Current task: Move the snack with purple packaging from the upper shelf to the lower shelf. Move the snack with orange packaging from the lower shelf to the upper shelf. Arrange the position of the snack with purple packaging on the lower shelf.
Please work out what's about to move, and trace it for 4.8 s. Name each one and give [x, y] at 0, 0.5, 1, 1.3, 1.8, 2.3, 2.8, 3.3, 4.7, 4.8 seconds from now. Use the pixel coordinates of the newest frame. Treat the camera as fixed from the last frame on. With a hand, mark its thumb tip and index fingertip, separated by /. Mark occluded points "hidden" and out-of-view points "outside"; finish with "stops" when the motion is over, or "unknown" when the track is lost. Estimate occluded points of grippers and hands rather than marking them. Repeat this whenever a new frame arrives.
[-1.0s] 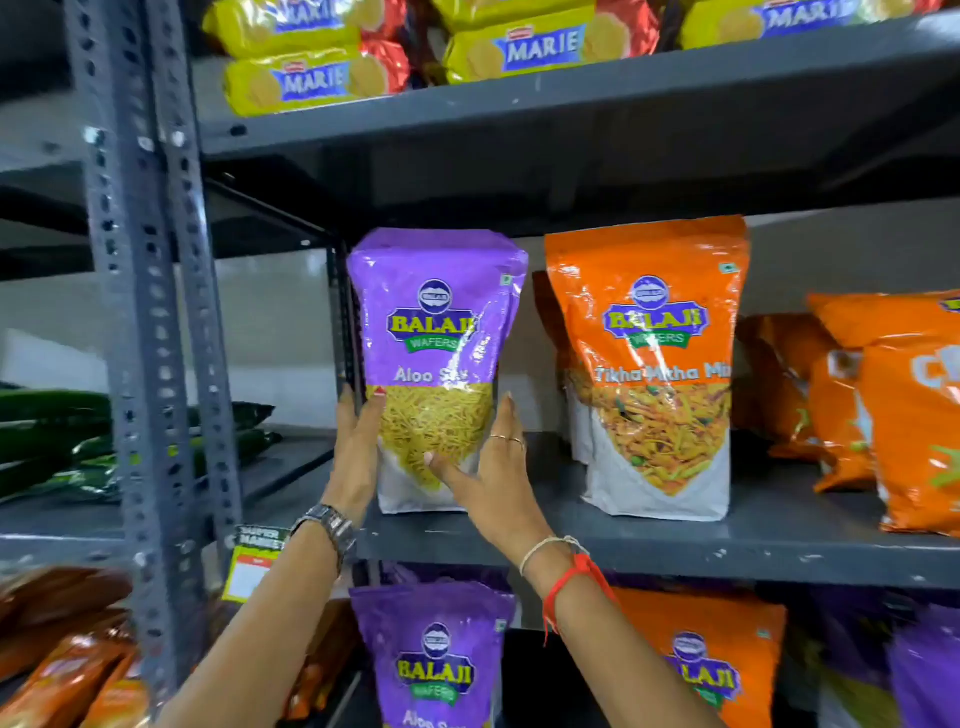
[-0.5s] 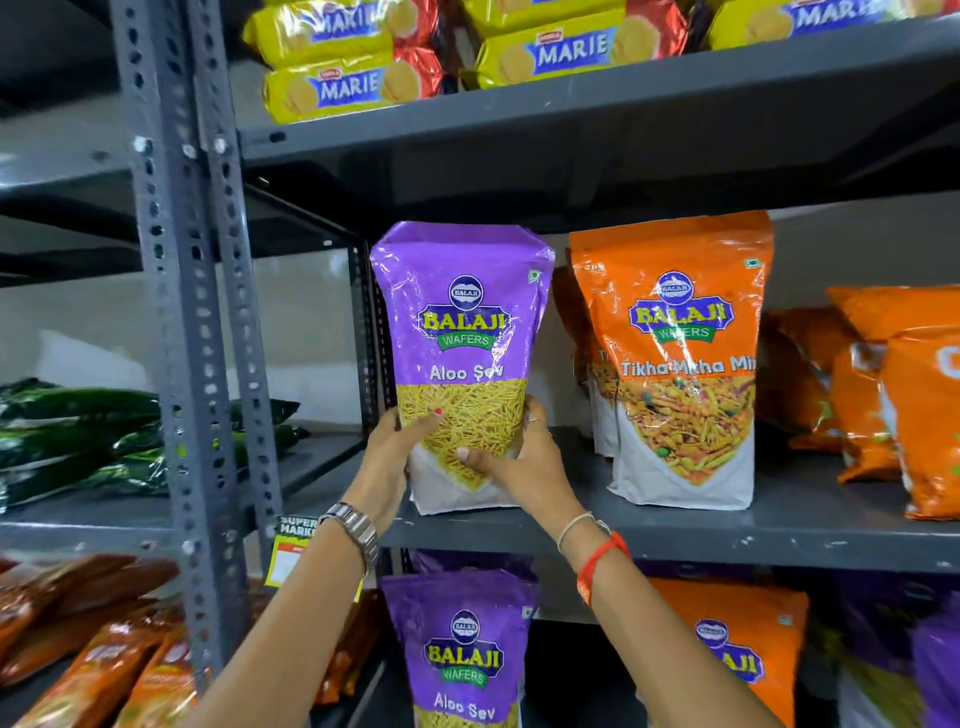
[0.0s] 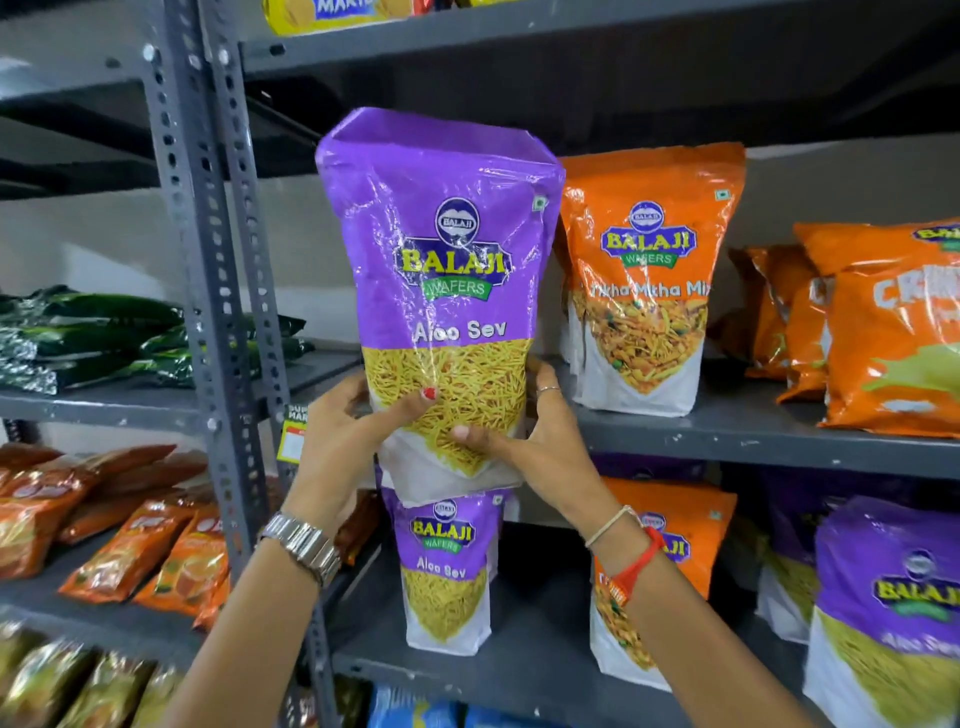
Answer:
purple Balaji Aloo Sev packet: [446, 315] [500, 548] [537, 578] [540, 563] [535, 571] stops
orange Balaji Tikha Mitha Mix packet: [667, 578] [667, 578] [667, 578] [667, 578] [667, 578] [663, 586] [640, 590] [549, 343] [465, 326] [465, 326]
left hand: [430, 401]/[416, 374] [501, 648]/[455, 627] [548, 656]/[495, 638] [554, 635]/[500, 620] [626, 644]/[590, 599] [651, 646]/[611, 600] [629, 668]/[590, 622] [542, 417]/[499, 386] [433, 383]/[410, 362] [455, 443]/[437, 421]
right hand: [453, 434]/[502, 359] [522, 668]/[532, 580] [556, 682]/[574, 613] [557, 652]/[564, 590] [650, 647]/[715, 618] [669, 676]/[695, 643] [664, 694]/[686, 648] [568, 440]/[600, 397] [555, 448]/[554, 439] [572, 498]/[570, 484]

